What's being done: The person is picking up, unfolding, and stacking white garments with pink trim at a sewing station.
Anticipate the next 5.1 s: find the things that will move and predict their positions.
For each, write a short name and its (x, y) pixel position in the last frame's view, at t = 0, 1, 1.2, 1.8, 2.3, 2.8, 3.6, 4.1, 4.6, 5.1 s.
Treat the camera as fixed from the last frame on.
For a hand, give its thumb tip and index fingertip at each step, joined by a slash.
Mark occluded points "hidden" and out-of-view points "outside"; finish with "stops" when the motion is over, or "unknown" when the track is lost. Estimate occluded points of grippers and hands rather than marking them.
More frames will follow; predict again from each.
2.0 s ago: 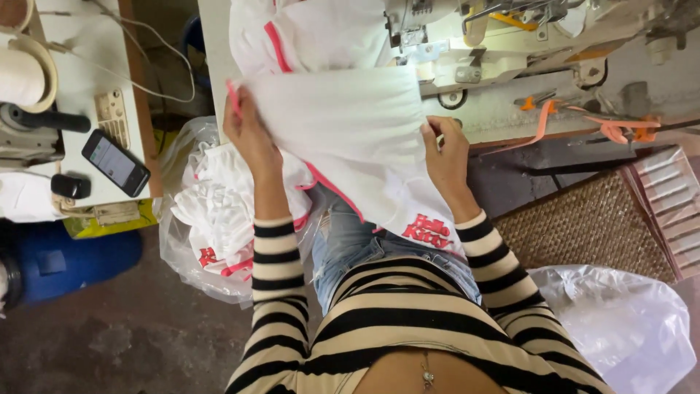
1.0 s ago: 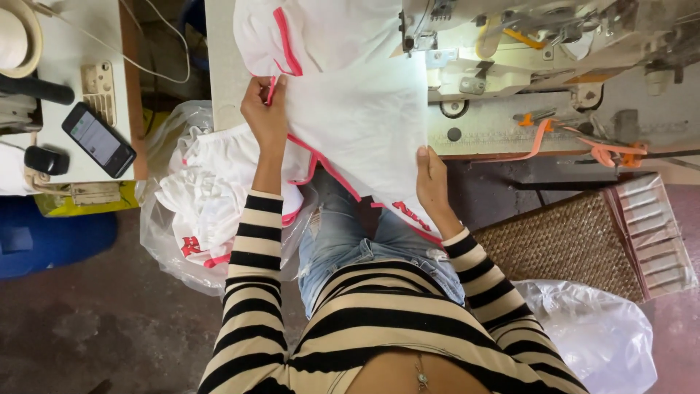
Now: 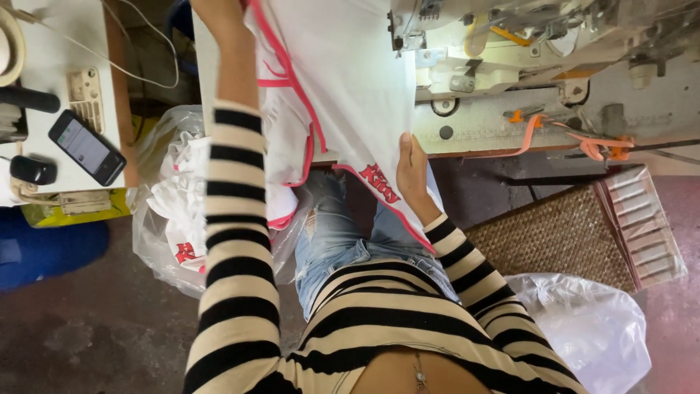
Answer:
white shorts with pink trim: (352, 82) (358, 89) (350, 78) (343, 90) (332, 62) (324, 38) (299, 34) stops
white shorts with pink trim: hidden hidden hidden (466, 253) (466, 253) (448, 222) (421, 175) (376, 152) (364, 157) (364, 139)
right hand: (407, 138)/(396, 143) (413, 144)/(412, 164) (408, 129)/(408, 150) (409, 145)/(403, 144) (412, 185)/(407, 202) (410, 114)/(405, 137) (443, 211)/(436, 206) (445, 185)/(449, 179) (439, 211)/(439, 219) (426, 120)/(417, 121)

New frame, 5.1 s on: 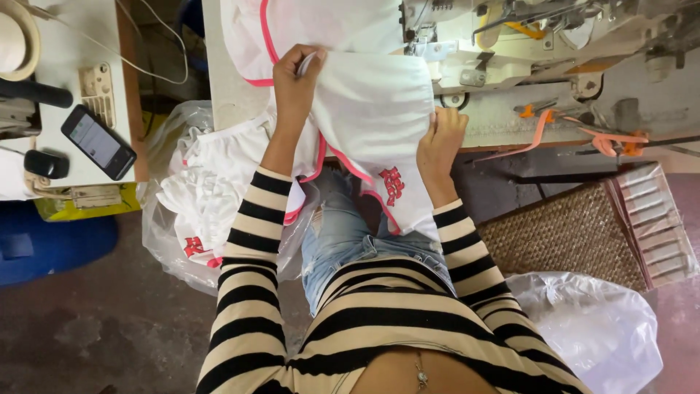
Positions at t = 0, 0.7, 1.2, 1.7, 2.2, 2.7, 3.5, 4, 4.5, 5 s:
white shorts with pink trim: (374, 131) (378, 130) (367, 99) (363, 87) (373, 96) (374, 94) (363, 56) (364, 87) (351, 50) (353, 19)
left hand: (322, 52)/(321, 62) (339, 67)/(321, 78) (337, 16)/(316, 31) outside (368, 113)/(328, 85) (335, 84)/(327, 91) (364, 90)/(310, 63) (311, 109)/(306, 107) (309, 32)/(304, 36) outside
right hand: (437, 113)/(428, 114) (426, 152)/(426, 169) (416, 130)/(414, 150) (418, 115)/(415, 136) (419, 94)/(410, 109) (422, 135)/(409, 147) (417, 100)/(411, 120) (423, 154)/(408, 169) (424, 183)/(419, 204) (425, 108)/(415, 132)

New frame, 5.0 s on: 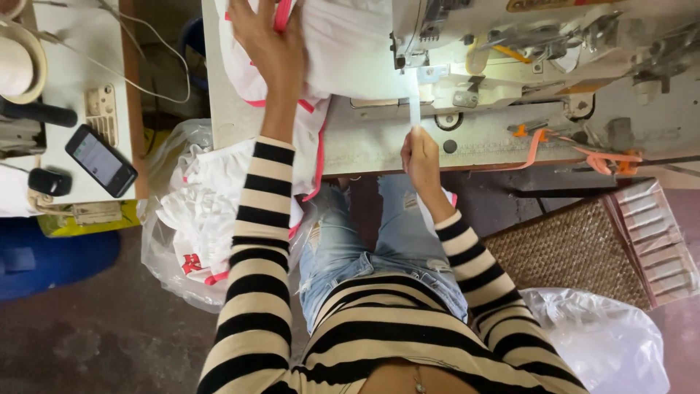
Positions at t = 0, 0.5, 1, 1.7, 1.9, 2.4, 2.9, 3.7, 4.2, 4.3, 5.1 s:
white shorts with pink trim: (339, 49) (319, 59) (319, 59) (319, 59) (319, 59) (319, 59) (319, 59) hidden hidden hidden hidden
white shorts with pink trim: (435, 213) (454, 206) (380, 171) (377, 166) (377, 145) (371, 119) (366, 110) (361, 123) (359, 100) (355, 102) (344, 88)
left hand: (298, 11)/outside (357, 121)/(330, 96) (343, 116)/(333, 115) (353, 120)/(341, 122) (351, 92)/(338, 93) (350, 28)/(328, 27) (317, 7)/outside (283, 78)/(285, 88) (331, 98)/(277, 77) (354, 143)/(313, 123) (286, 76)/(281, 85)
right hand: (416, 128)/(407, 151) (464, 262)/(470, 255) (439, 206)/(447, 209) (427, 193)/(412, 190) (421, 167)/(426, 187) (413, 160)/(413, 179) (414, 139)/(405, 154) (417, 168)/(417, 187) (410, 127)/(406, 148) (411, 122)/(403, 136) (419, 203)/(414, 221)

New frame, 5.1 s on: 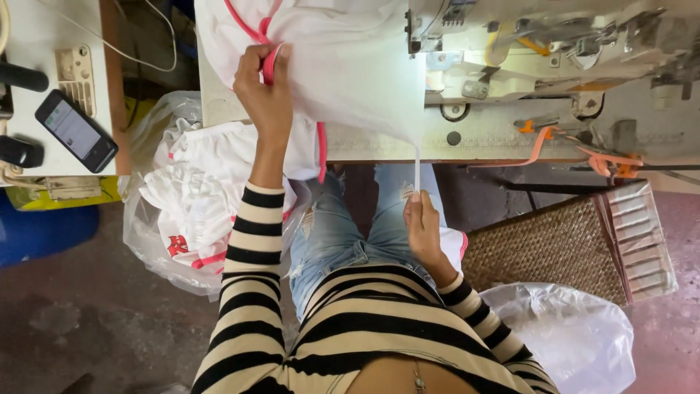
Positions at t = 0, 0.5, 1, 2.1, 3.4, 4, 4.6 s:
white shorts with pink trim: (350, 68) (345, 36) (333, 32) (305, 32) (305, 32) hidden hidden
white shorts with pink trim: (453, 246) (453, 246) (453, 203) (368, 159) (368, 113) (379, 128) (374, 99)
left hand: (285, 49)/(278, 58) outside (259, 3)/outside (337, 63)/(324, 75) unknown
right hand: (417, 194)/(410, 211) (418, 124)/(410, 143) (463, 231)/(467, 232) (436, 170)/(411, 172) (411, 115)/(411, 138) (417, 135)/(402, 146) (415, 140)/(407, 162)

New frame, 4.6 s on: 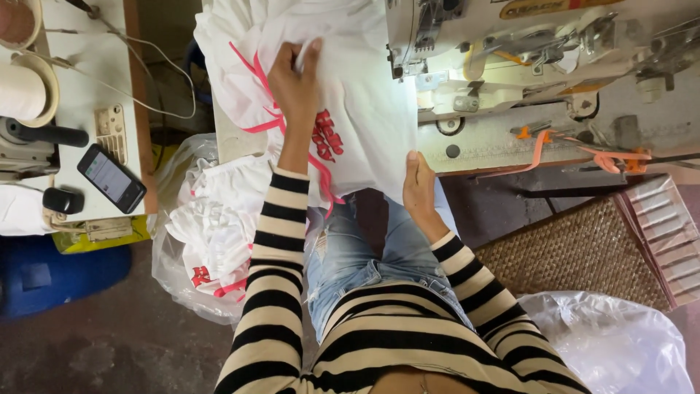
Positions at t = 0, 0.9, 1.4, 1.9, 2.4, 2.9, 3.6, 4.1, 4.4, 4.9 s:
white shorts with pink trim: (361, 115) (357, 109) (340, 79) (330, 66) (321, 73) (321, 73) (321, 73) (321, 73) hidden hidden
white shorts with pink trim: hidden (468, 255) (448, 217) (429, 181) (429, 228) (383, 166) (388, 177) (379, 152) (372, 135) (375, 130)
left hand: (316, 44)/(307, 63) (291, 132)/(291, 139) (275, 61)/(277, 81) (296, 57)/(261, 40) (420, 165)/(420, 147) (367, 101)/(361, 97) (369, 117)/(359, 116) (365, 70)/(343, 77) (357, 24)/(345, 15) (361, 161)/(341, 146)
right hand: (415, 153)/(410, 174) (422, 178)/(410, 201) (415, 165)/(409, 186) (435, 171)/(437, 180) (460, 277)/(455, 281) (421, 135)/(417, 143) (423, 196)/(415, 208) (416, 165)/(417, 183) (411, 154)/(412, 174) (413, 128)/(403, 130)

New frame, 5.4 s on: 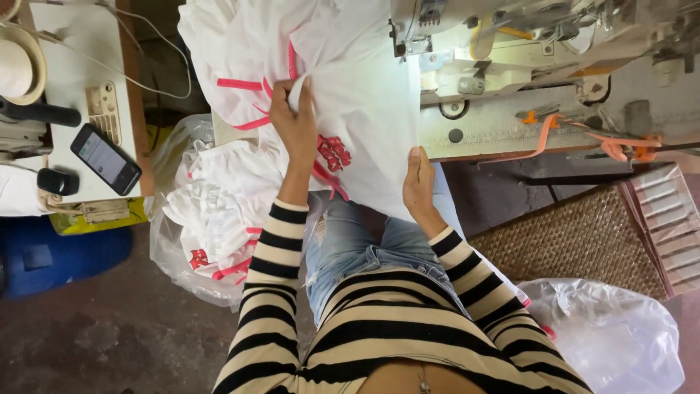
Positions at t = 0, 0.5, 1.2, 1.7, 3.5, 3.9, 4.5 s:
white shorts with pink trim: (366, 126) (357, 95) (366, 111) (351, 80) (321, 94) (323, 70) (320, 63)
left hand: (305, 81)/(301, 91) (297, 2)/outside (313, 127)/(307, 128) (305, 67)/(297, 74) (315, 50)/(275, 50) (315, 44)/(277, 45) (303, 45)/(264, 36)
right hand: (417, 151)/(408, 167) (414, 127)/(412, 150) (418, 145)/(407, 156) (421, 156)/(411, 177) outside outside outside

